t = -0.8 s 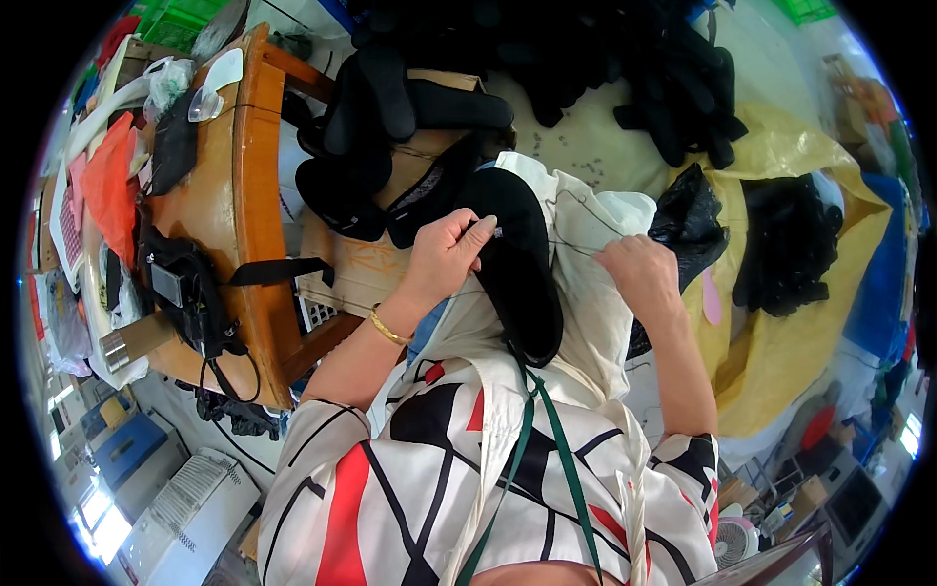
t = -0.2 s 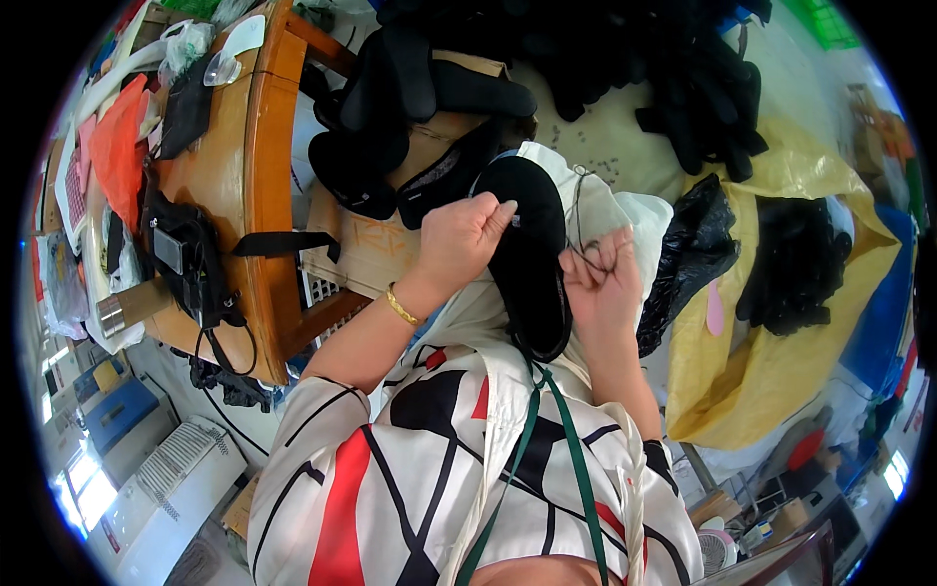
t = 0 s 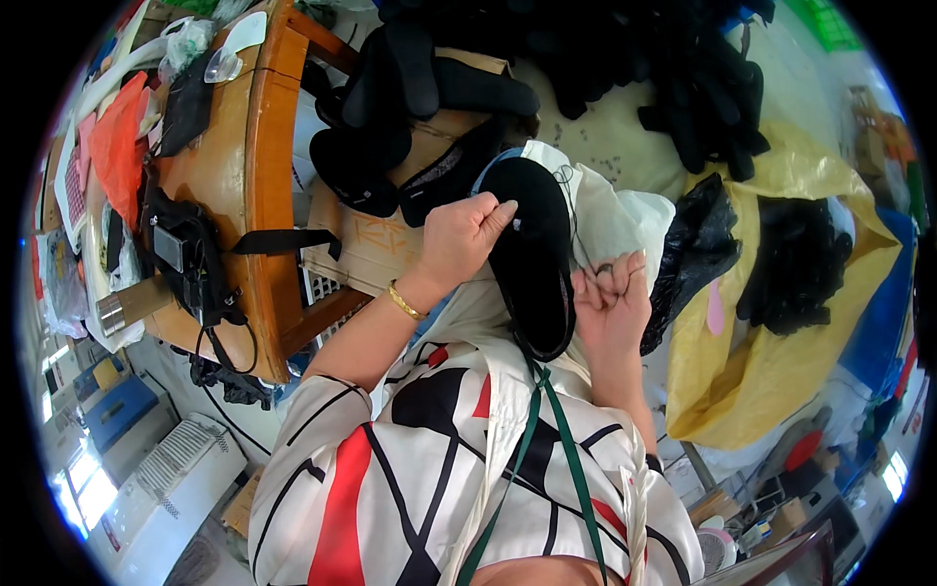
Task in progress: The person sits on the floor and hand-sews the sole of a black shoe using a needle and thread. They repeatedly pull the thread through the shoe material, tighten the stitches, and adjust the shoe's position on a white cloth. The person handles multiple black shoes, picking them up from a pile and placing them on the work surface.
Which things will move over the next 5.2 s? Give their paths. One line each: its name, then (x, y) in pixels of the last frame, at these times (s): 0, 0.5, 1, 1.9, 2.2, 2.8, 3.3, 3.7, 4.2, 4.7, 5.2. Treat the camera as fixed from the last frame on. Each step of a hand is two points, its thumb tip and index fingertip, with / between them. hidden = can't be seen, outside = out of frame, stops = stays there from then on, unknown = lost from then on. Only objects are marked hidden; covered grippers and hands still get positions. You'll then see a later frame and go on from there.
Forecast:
needle with black thread: (580, 246) (626, 286) (575, 262) (607, 268) (608, 267) (606, 267) (614, 259) (618, 255) (622, 251) (579, 235) (582, 196)
left hand: (513, 208)/(485, 225) (528, 234)/(515, 217) (532, 211)/(508, 203) (505, 209)/(501, 218) (502, 208)/(499, 218) (498, 207)/(501, 214) (507, 213)/(510, 218) (521, 207)/(518, 215) (519, 206)/(507, 219) (513, 222)/(519, 204) (524, 236)/(518, 201)
right hand: (643, 247)/(626, 287) (672, 328)/(668, 328) (587, 255)/(583, 253) (532, 241)/(530, 234) (531, 236)/(529, 233) (529, 232)/(529, 229) (530, 216)/(533, 212) (538, 169)/(535, 179) (832, 345)/(832, 347) (598, 247)/(595, 227) (598, 174)/(568, 194)

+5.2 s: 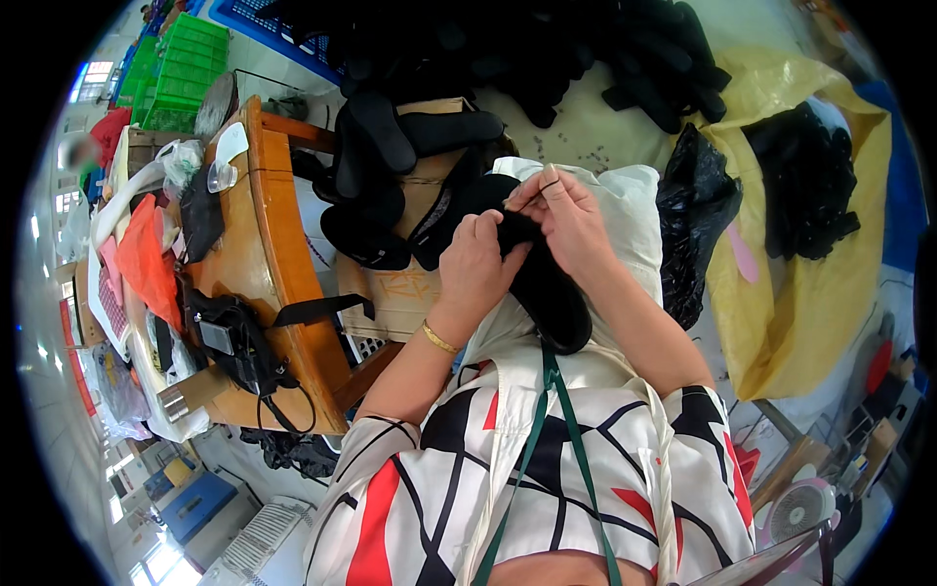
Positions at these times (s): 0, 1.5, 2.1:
black cloth shoe: (539, 275) (551, 312) (558, 316)
needle with black thread: (543, 190) (649, 262) (657, 269)
left hand: (516, 245)/(498, 216) (560, 270)/(560, 262) (574, 294)/(563, 297)
right hand: (549, 166)/(531, 194) (632, 277)/(640, 268) (731, 295)/(736, 279)

